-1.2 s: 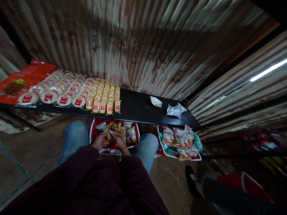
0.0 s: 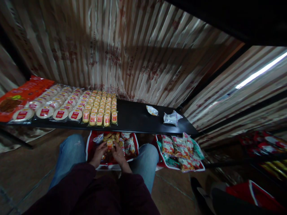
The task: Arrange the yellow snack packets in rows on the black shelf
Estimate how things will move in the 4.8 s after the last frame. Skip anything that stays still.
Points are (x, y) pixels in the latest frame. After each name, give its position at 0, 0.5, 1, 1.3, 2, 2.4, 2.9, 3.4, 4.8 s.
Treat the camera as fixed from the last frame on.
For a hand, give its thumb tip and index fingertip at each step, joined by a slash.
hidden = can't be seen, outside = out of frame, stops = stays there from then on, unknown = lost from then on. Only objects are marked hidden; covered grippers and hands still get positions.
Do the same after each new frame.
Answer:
yellow snack packet with red label: (110, 144) (115, 137) (118, 125) (117, 121) (116, 119) (115, 118) stops
left hand: (109, 148)/(108, 143) (111, 143)/(112, 136) (115, 131)/(116, 125) (112, 129)/(115, 122) (111, 131)/(116, 124) stops
right hand: (112, 147)/(110, 144) (114, 142)/(115, 136) (118, 127)/(119, 124) (117, 122)/(118, 120) (116, 120)/(117, 118) (116, 119)/(117, 117) (117, 119)/(117, 116) (116, 117)/(117, 114) (117, 116)/(118, 112)

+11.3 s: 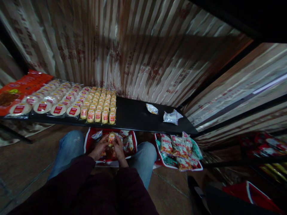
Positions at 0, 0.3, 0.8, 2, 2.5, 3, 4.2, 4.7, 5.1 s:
yellow snack packet with red label: (111, 139) (112, 137) (113, 137) (113, 136) (111, 139) (110, 139) (114, 139) (112, 151) (113, 146)
left hand: (110, 143)/(109, 135) (112, 141)/(110, 135) (112, 139)/(112, 135) (114, 138)/(113, 137) (113, 139)/(113, 138) (109, 140)/(110, 138) (113, 139)/(113, 138) (111, 148)/(111, 147) (112, 147)/(111, 146)
right hand: (113, 141)/(113, 134) (114, 140)/(115, 134) (114, 140)/(114, 134) (116, 138)/(115, 135) (116, 139)/(115, 137) (116, 138)/(116, 136) (115, 140)/(114, 139) (113, 146)/(113, 150) unknown

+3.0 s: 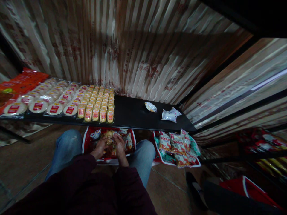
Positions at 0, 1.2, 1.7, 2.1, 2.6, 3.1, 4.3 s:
yellow snack packet with red label: (109, 138) (112, 137) (110, 149) (111, 145) (120, 134) (125, 121) (126, 109)
left hand: (108, 139)/(109, 137) (111, 138)/(111, 137) (109, 147)/(109, 145) (111, 145)/(110, 144) (117, 138)/(118, 134) (120, 125)/(122, 122) (125, 113)/(126, 110)
right hand: (115, 137)/(114, 135) (114, 138)/(113, 138) (112, 145)/(112, 148) unknown

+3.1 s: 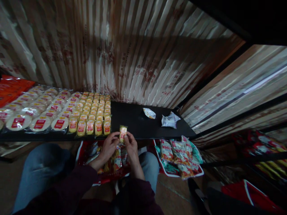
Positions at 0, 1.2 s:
yellow snack packet with red label: (123, 134) (123, 118)
left hand: (118, 140)/(120, 135) (123, 123)/(123, 119)
right hand: (125, 137)/(124, 133) (123, 124)/(125, 118)

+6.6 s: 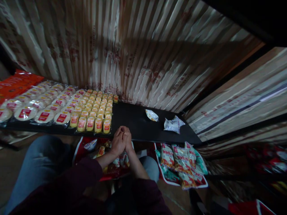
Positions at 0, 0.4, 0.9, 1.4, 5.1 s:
left hand: (124, 133)/(126, 131) (108, 155)/(111, 154) unknown
right hand: (123, 132)/(119, 128) (108, 155)/(105, 152) (103, 159)/(100, 153) (105, 155)/(103, 152) unknown

